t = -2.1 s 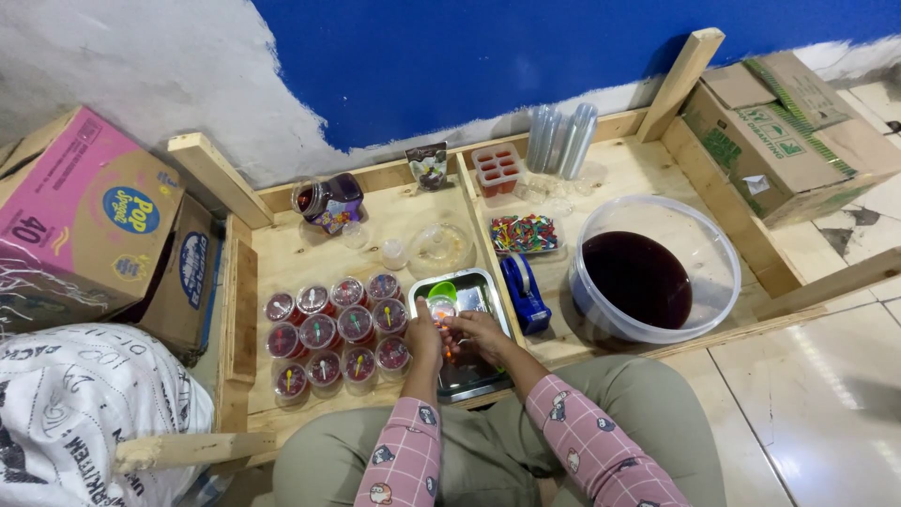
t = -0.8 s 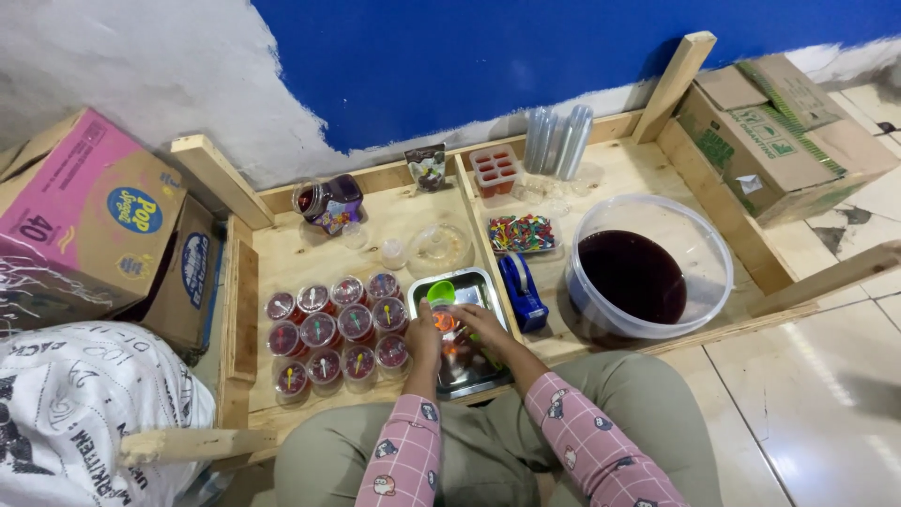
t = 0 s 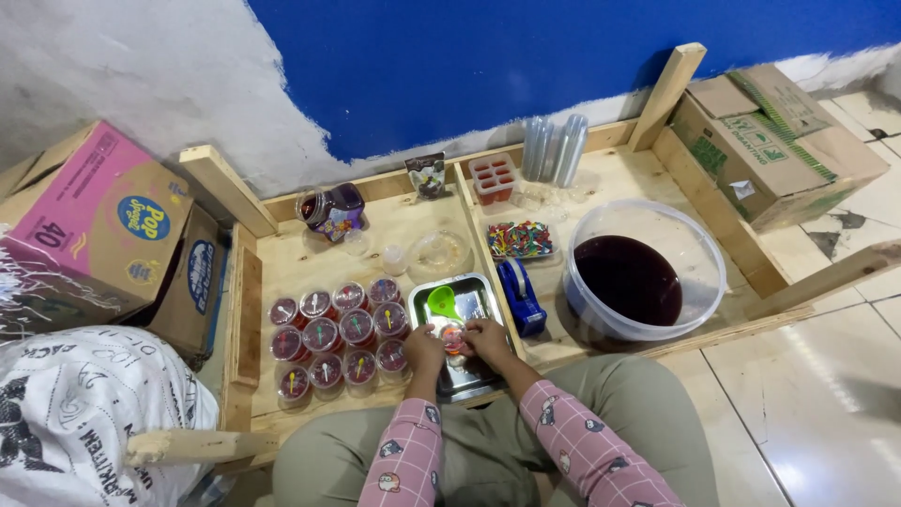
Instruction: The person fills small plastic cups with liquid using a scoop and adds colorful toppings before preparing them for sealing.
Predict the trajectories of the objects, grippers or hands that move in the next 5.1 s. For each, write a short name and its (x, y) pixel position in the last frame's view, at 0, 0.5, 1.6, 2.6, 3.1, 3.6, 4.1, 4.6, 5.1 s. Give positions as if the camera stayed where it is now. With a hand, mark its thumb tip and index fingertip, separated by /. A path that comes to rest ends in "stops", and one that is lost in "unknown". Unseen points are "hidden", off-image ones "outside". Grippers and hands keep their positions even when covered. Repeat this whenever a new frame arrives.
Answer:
tiny plastic spoon: hidden hidden hidden hidden (491, 260) (448, 323) (454, 321) hidden hidden
left hand: (435, 339)/(433, 329) (446, 334)/(438, 324) (507, 251)/(506, 255) (509, 243)/(513, 237) (485, 262)/(479, 261) (448, 321)/(448, 326) (459, 320)/(457, 324) (450, 331)/(452, 325) (458, 335)/(458, 329)
right hand: (465, 334)/(464, 327) (461, 340)/(464, 323) (519, 260)/(523, 259) (528, 245)/(531, 225) (491, 266)/(498, 243) (452, 324)/(442, 310) (456, 327)/(457, 320) (458, 338)/(459, 332) (457, 337)/(459, 330)

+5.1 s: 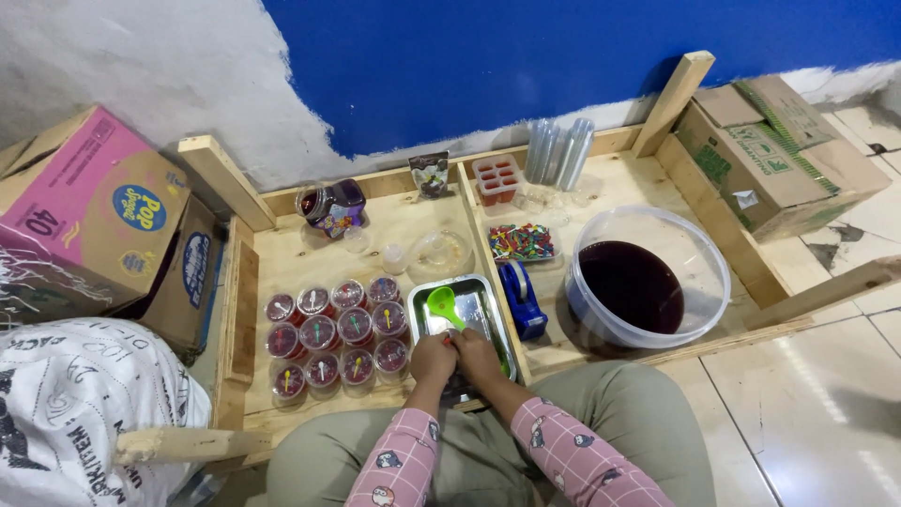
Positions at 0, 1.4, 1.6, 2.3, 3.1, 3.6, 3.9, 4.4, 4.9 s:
left hand: (450, 344)/(450, 337) (538, 316)/(529, 304) (536, 315)/(529, 308) (540, 326)/(538, 328) (544, 334)/(545, 330) (543, 334)/(543, 330) (542, 332)/(543, 328) (540, 337)/(541, 335) (488, 334)/(483, 324)
right hand: (450, 346)/(452, 338) (538, 315)/(536, 317) (535, 318)/(536, 323) (534, 321)/(548, 323) (538, 327)/(553, 324) (539, 329)/(552, 324) (534, 331)/(547, 326) (541, 329)/(550, 328) (500, 322)/(500, 324)

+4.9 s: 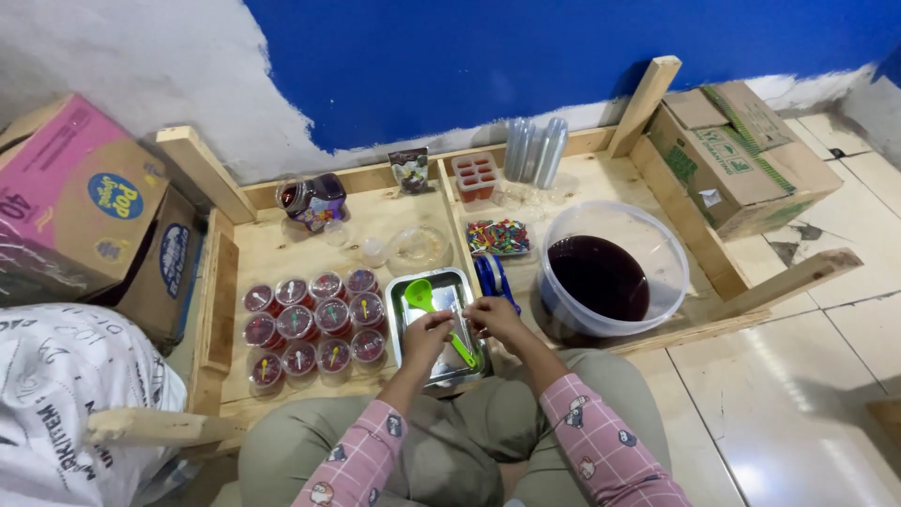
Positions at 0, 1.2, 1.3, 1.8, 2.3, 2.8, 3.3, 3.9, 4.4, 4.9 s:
left hand: (453, 325)/(449, 315) (426, 324)/(425, 326) (426, 327)/(424, 331) (431, 331)/(427, 334) (426, 341)/(422, 336) (438, 378)/(428, 343) (436, 381)/(428, 343) (433, 379)/(427, 341) (437, 376)/(426, 344) (444, 372)/(430, 345)
right hand: (466, 314)/(467, 315) (430, 317)/(433, 318) (433, 325)/(435, 324) (434, 328)/(436, 326) (442, 330)/(443, 331) (440, 333)/(441, 335) (439, 333)/(441, 336) (437, 335)/(448, 336) (443, 334)/(449, 333) (443, 332)/(446, 329)

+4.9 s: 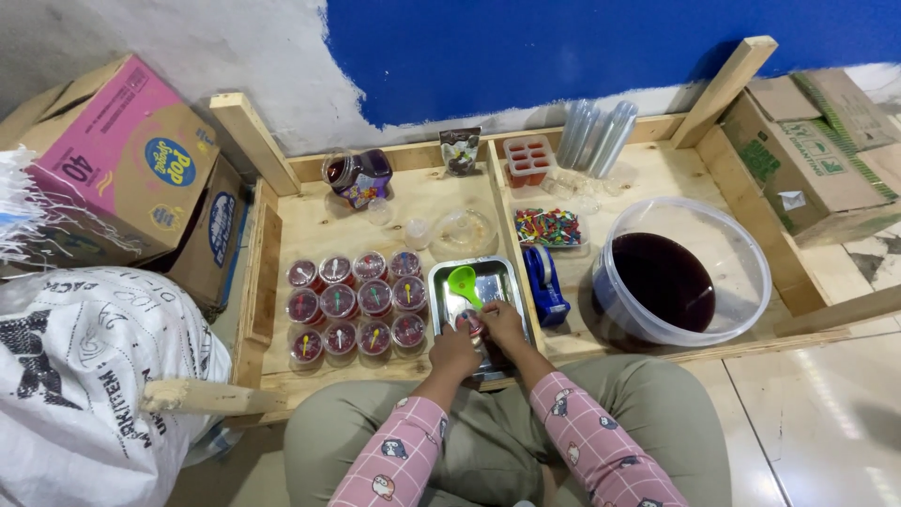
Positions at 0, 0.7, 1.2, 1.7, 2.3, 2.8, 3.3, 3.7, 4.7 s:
lidded plastic cup of red liquid: (469, 324) (444, 312) (408, 323) (409, 321) (414, 318) stops
small clear plastic cup: (417, 231) (417, 231) (417, 231) (417, 231) (417, 231) (416, 222) (416, 218) (413, 210) (467, 283)
tiny plastic spoon: hidden (445, 310) (409, 320) (410, 319) hidden hidden hidden hidden (416, 312)
left hand: (478, 356)/(465, 327) (426, 314)/(426, 309) (389, 331)/(383, 331) (391, 328)/(383, 329) (405, 295)/(400, 286) (418, 229)/(405, 213) (404, 191)/(401, 196) (410, 207)/(393, 196) (487, 304)/(462, 263)
right hand: (479, 315)/(482, 312) (457, 308)/(461, 305) (424, 322)/(427, 314) (427, 325)/(428, 312) (450, 306)/(453, 298) (449, 252)/(448, 240) (418, 231)/(422, 211) (414, 214)/(424, 195) (494, 302)/(497, 297)

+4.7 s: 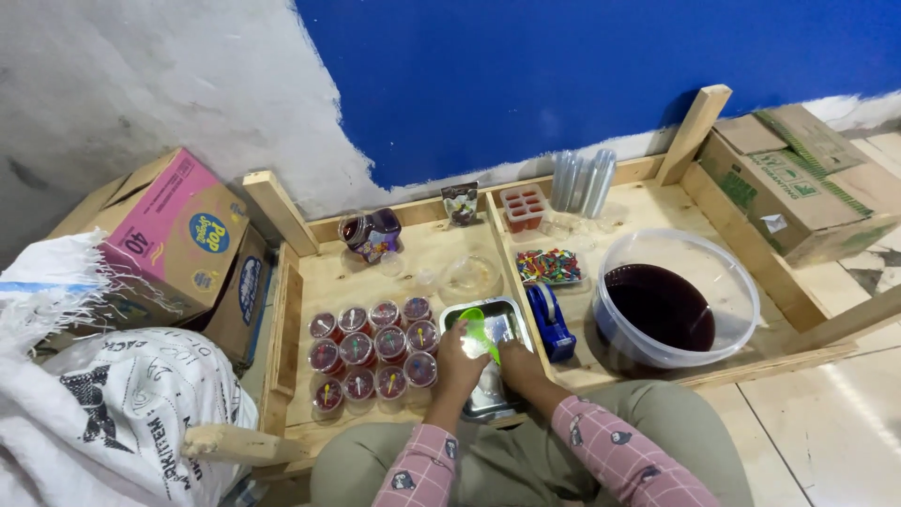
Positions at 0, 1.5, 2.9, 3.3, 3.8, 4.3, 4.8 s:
green plastic scoop: (486, 341) (677, 284) (635, 293) (643, 298) (652, 305) (685, 298) (703, 285)
small clear plastic cup: (472, 339) (594, 340) (599, 337) (596, 338) (598, 340) (597, 336) (581, 331)
left hand: (492, 359)/(465, 320) (627, 349)/(586, 315) (629, 350)/(589, 317) (626, 352)/(587, 317) (628, 350)/(590, 315) (626, 349)/(587, 315) (612, 346)/(573, 308)
right hand: (501, 357)/(505, 352) (703, 304)/(705, 297) (644, 299)/(645, 288) (669, 313)/(669, 316) (670, 311)/(665, 307) (718, 283)/(715, 289) (779, 259)/(755, 274)

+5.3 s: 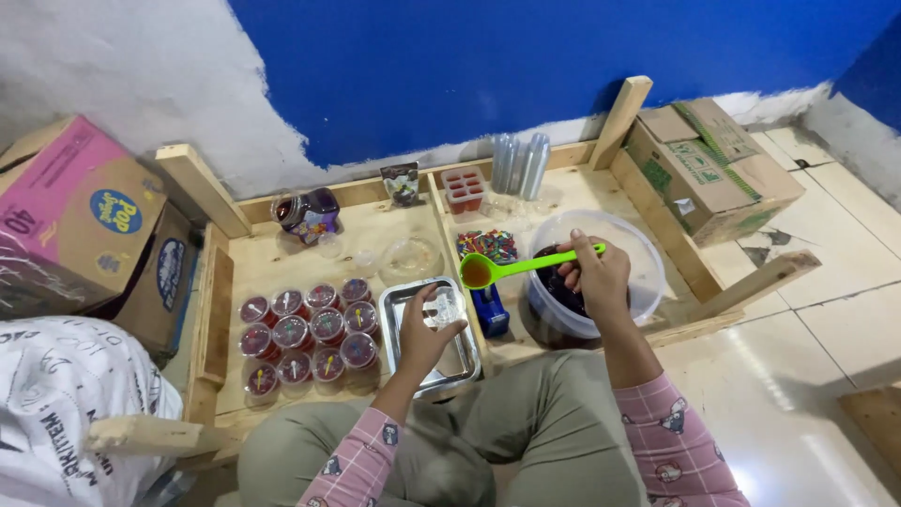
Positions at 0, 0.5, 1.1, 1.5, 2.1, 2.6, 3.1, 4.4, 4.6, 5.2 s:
green plastic scoop: (518, 266) (452, 275) (436, 270) (427, 270) (417, 283) (494, 269) (579, 246) (570, 285) (576, 279) (617, 272)
small clear plastic cup: (441, 308) (408, 308) (405, 302) (405, 302) (403, 304) (428, 303) (503, 309) (516, 307) stops
left hand: (464, 322)/(434, 285) (430, 319)/(399, 286) (428, 312)/(395, 281) (428, 310)/(396, 279) (425, 311)/(390, 281) (449, 310)/(419, 276) (526, 324)/(498, 285) (539, 324)/(511, 285) stops
right hand: (580, 232)/(563, 248) (500, 249)/(488, 263) (478, 266)/(470, 274) (464, 283)/(458, 289) (438, 317)/(438, 315) (558, 252)/(544, 264) (597, 259)/(595, 248) (568, 266)/(571, 275) (598, 250)/(591, 264) (694, 249)/(664, 262)

